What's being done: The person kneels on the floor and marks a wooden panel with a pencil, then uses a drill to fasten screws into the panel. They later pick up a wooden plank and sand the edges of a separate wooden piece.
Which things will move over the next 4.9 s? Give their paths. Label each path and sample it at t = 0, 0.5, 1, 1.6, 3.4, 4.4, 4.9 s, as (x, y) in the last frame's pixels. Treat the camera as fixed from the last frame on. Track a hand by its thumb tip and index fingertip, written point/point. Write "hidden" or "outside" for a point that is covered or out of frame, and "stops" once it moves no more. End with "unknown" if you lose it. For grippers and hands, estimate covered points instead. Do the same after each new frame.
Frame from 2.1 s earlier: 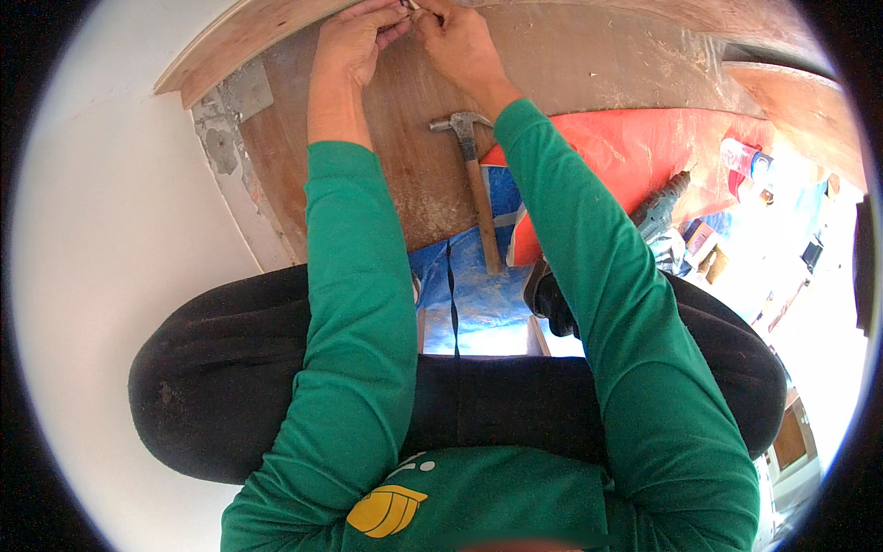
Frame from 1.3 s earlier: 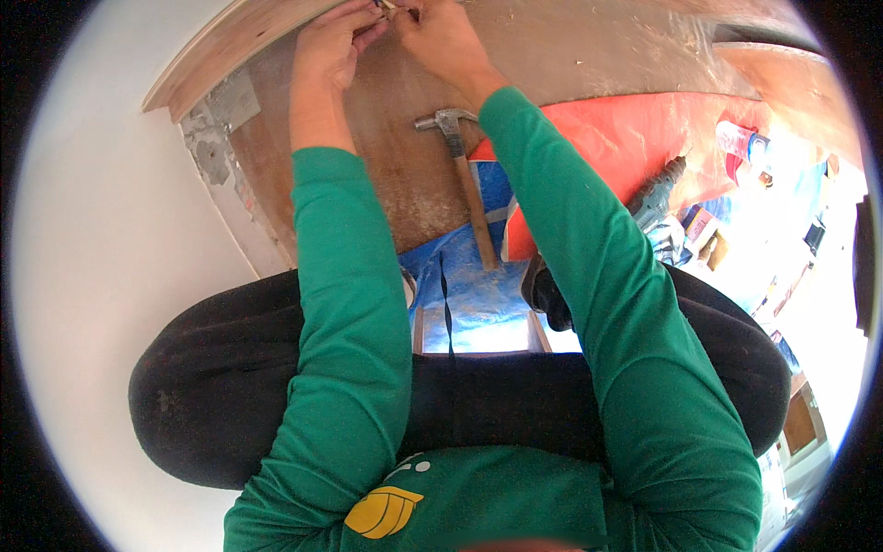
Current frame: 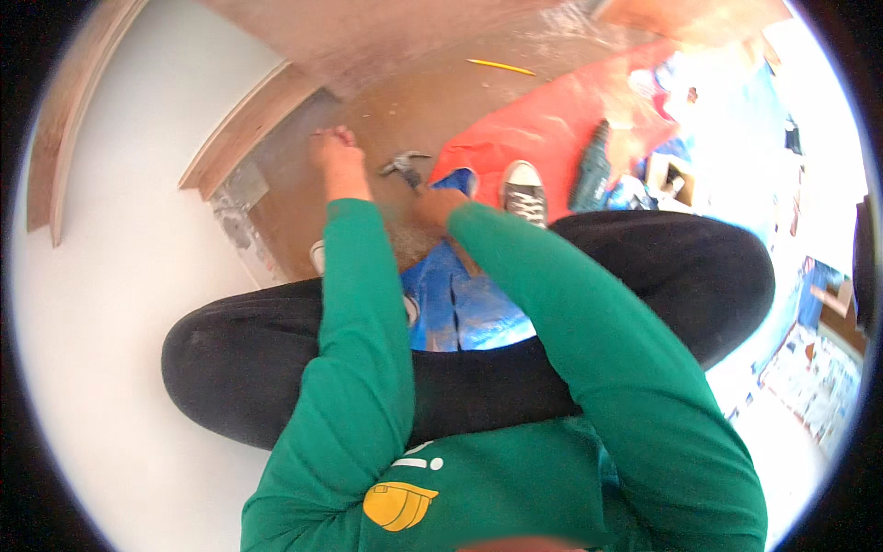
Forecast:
yellow-orange cordless drill: hidden hidden (710, 362) (613, 262) hidden hidden hidden
right hand: (417, 208)/(419, 201) (682, 36)/(659, 31) unknown

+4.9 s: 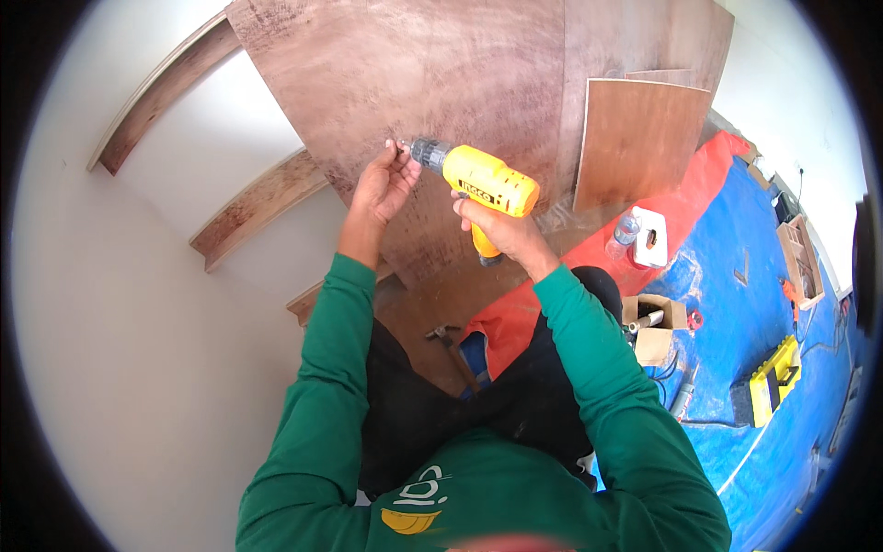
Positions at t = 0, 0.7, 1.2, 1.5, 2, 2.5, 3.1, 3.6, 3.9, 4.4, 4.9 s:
yellow-orange cordless drill: (483, 184) (458, 193) (457, 200) (477, 185) (516, 131) (587, 30) outside (664, 5) outside (596, 29) (589, 63)
long black screw: hidden (393, 152) (388, 131) (404, 68) (459, 1) outside outside outside outside outside (504, 27)
large plywood panel: (428, 103) (428, 103) (428, 103) (428, 103) (428, 103) (428, 103) (416, 112) (432, 108) (434, 116) (439, 100) (437, 79)
left hand: (388, 142)/(400, 144) (381, 146)/(392, 148) (387, 129)/(402, 132) (396, 87)/(444, 86) outside outside (347, 52)/(350, 26) (436, 17)/outside (460, 6)/outside outside (460, 1)/outside
right hand: (459, 204)/(457, 193) (451, 213)/(451, 204) (450, 217)/(450, 195) (455, 191)/(454, 173) (506, 158)/(508, 135) (521, 20)/(524, 3) outside (595, 5)/outside outside (548, 48)/(553, 46) (549, 70)/(552, 57)

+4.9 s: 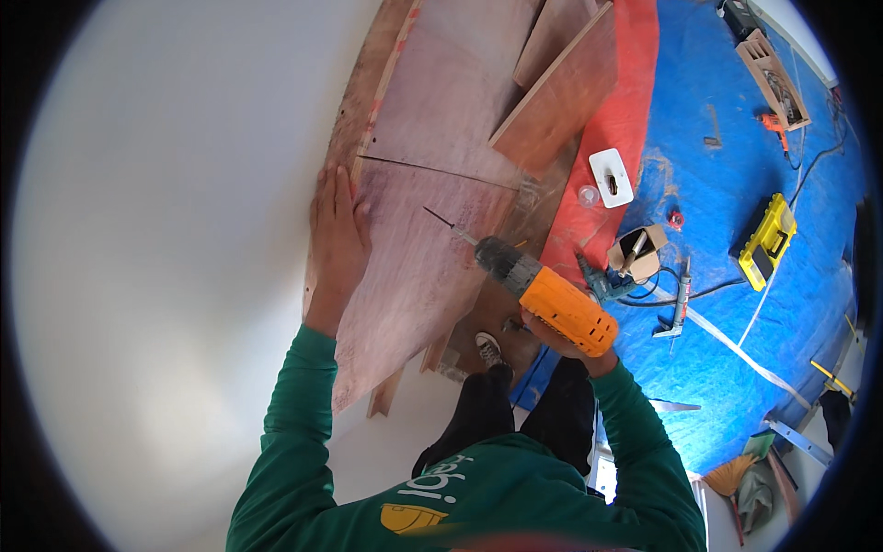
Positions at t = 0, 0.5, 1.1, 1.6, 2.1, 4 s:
yellow-orange cordless drill: (555, 301) (578, 276) (579, 296) (576, 308) (577, 326) (589, 257)
long black screw: (437, 217) (434, 222) (435, 228) (432, 232) (427, 245) hidden
large plywood panel: (407, 262) (417, 268) (422, 276) (425, 280) (415, 288) (440, 241)
left hand: (362, 203)/(339, 167) (358, 207)/(336, 170) (359, 202)/(337, 167) (362, 199)/(339, 165) (363, 191)/(341, 157) (347, 212)/(321, 176)
right hand: (524, 320)/(520, 294) (526, 318)/(525, 298) (520, 330)/(519, 300) (516, 344)/(516, 305) (518, 352)/(519, 322) (594, 293)/(599, 283)

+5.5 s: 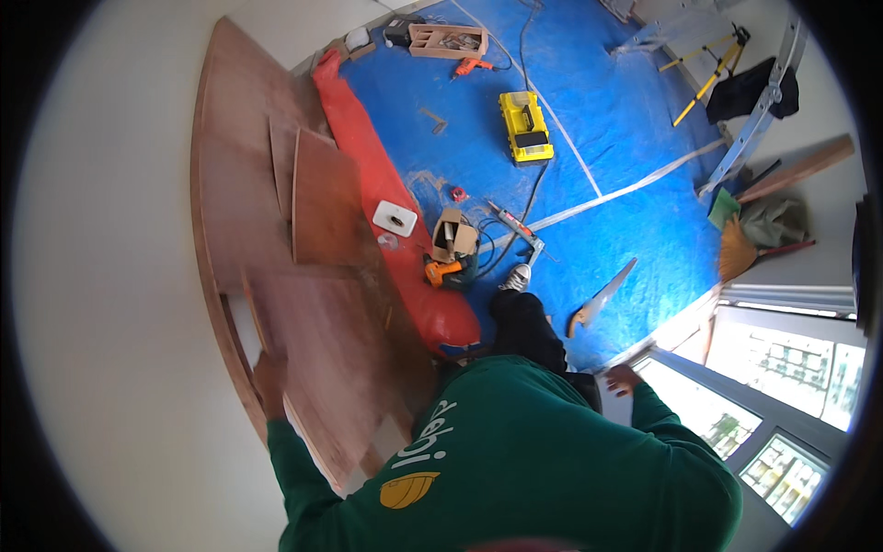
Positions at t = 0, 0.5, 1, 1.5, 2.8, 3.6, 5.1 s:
large plywood panel: (338, 366) (340, 338) (322, 315) stops
left hand: (285, 354)/(267, 354) (280, 354)/(259, 349) (247, 346)/(238, 344) (383, 230)/(384, 232) (483, 28)/(483, 32) (475, 20)/(478, 20) (564, 141)/(566, 155)
right hand: (605, 374)/(603, 375) (652, 200)/(654, 200) (635, 215)/(638, 209) (570, 212)/(574, 216) (461, 50)/(470, 51) (473, 55)/(471, 47) (289, 132)/(284, 138)

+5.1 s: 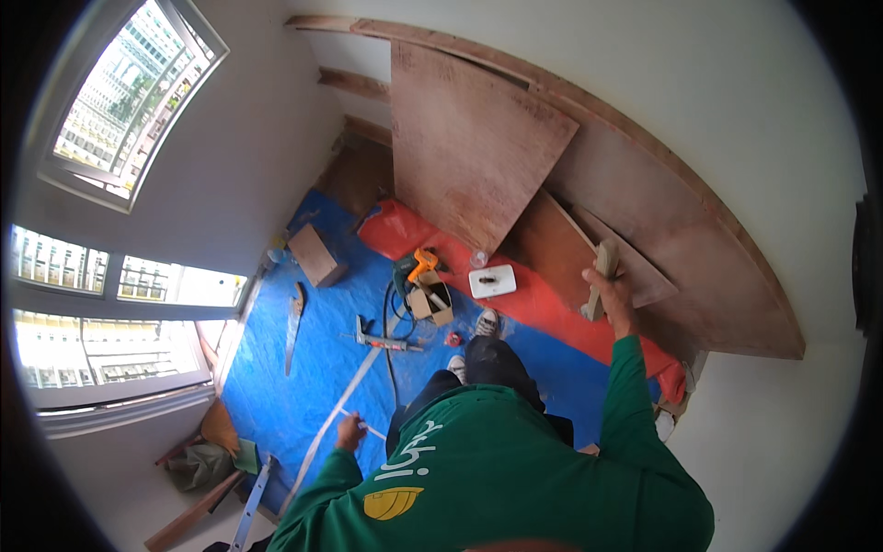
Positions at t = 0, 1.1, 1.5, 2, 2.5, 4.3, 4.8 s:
large plywood panel: (469, 145) (467, 142) (460, 164) (417, 140) (331, 194) (309, 379) (344, 412)
wooden sanding block: (602, 276) (573, 128) (574, 165) (515, 155) (330, 342) (178, 427) (205, 447)
left hand: (370, 430)/(362, 420) (318, 111)/(320, 116) (376, 65)/(387, 71) (308, 19)/(326, 15) (261, 13)/(280, 18) (355, 395)/(366, 415) (443, 414)/(437, 425)
right hand: (588, 272)/(596, 264) (562, 138)/(580, 123) (556, 163)/(585, 157) (495, 148)/(541, 150) (323, 306)/(344, 331) (194, 424)/(186, 434) (219, 444)/(208, 456)

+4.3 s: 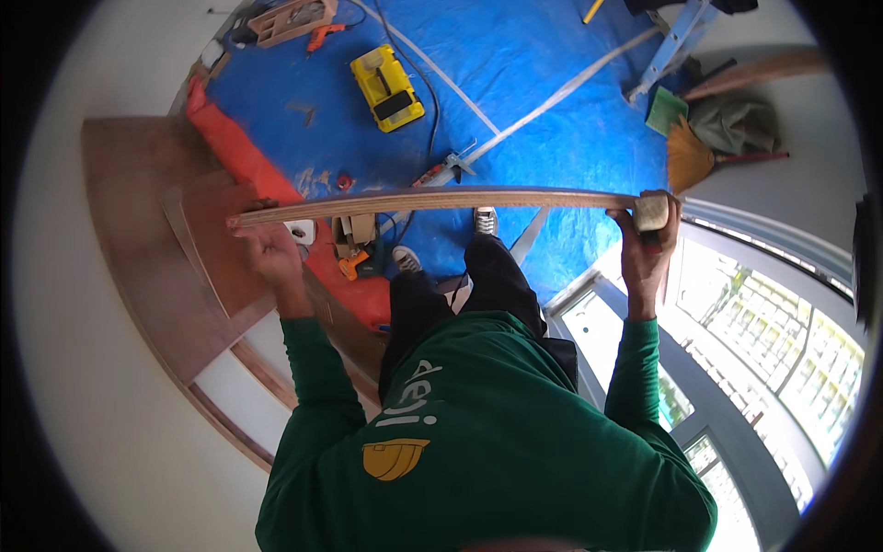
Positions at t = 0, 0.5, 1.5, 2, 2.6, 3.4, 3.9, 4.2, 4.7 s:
large plywood panel: (435, 201) (393, 152) (356, 179) (373, 193) (390, 210) (355, 191) (362, 182) (369, 190) (403, 213)
wooden sanding block: (651, 213) (592, 161) (594, 168) (642, 223) (607, 235) (630, 195) (598, 202) (588, 224) (519, 250)
left hand: (233, 235)/(237, 207) (186, 205)/(209, 180) (429, 172)/(424, 136) (437, 195)/(432, 173) (445, 251)/(450, 219) (429, 179)/(432, 154) (427, 173)/(430, 147) (435, 194)/(442, 163) (463, 275)/(465, 229)
right hand: (610, 207)/(642, 194) (555, 159)/(593, 142) (564, 156)/(588, 151) (641, 229)/(654, 217) (639, 266)/(626, 245) (655, 245)/(633, 198) (627, 225)/(586, 186) (603, 231)/(584, 204) (524, 246)/(515, 241)

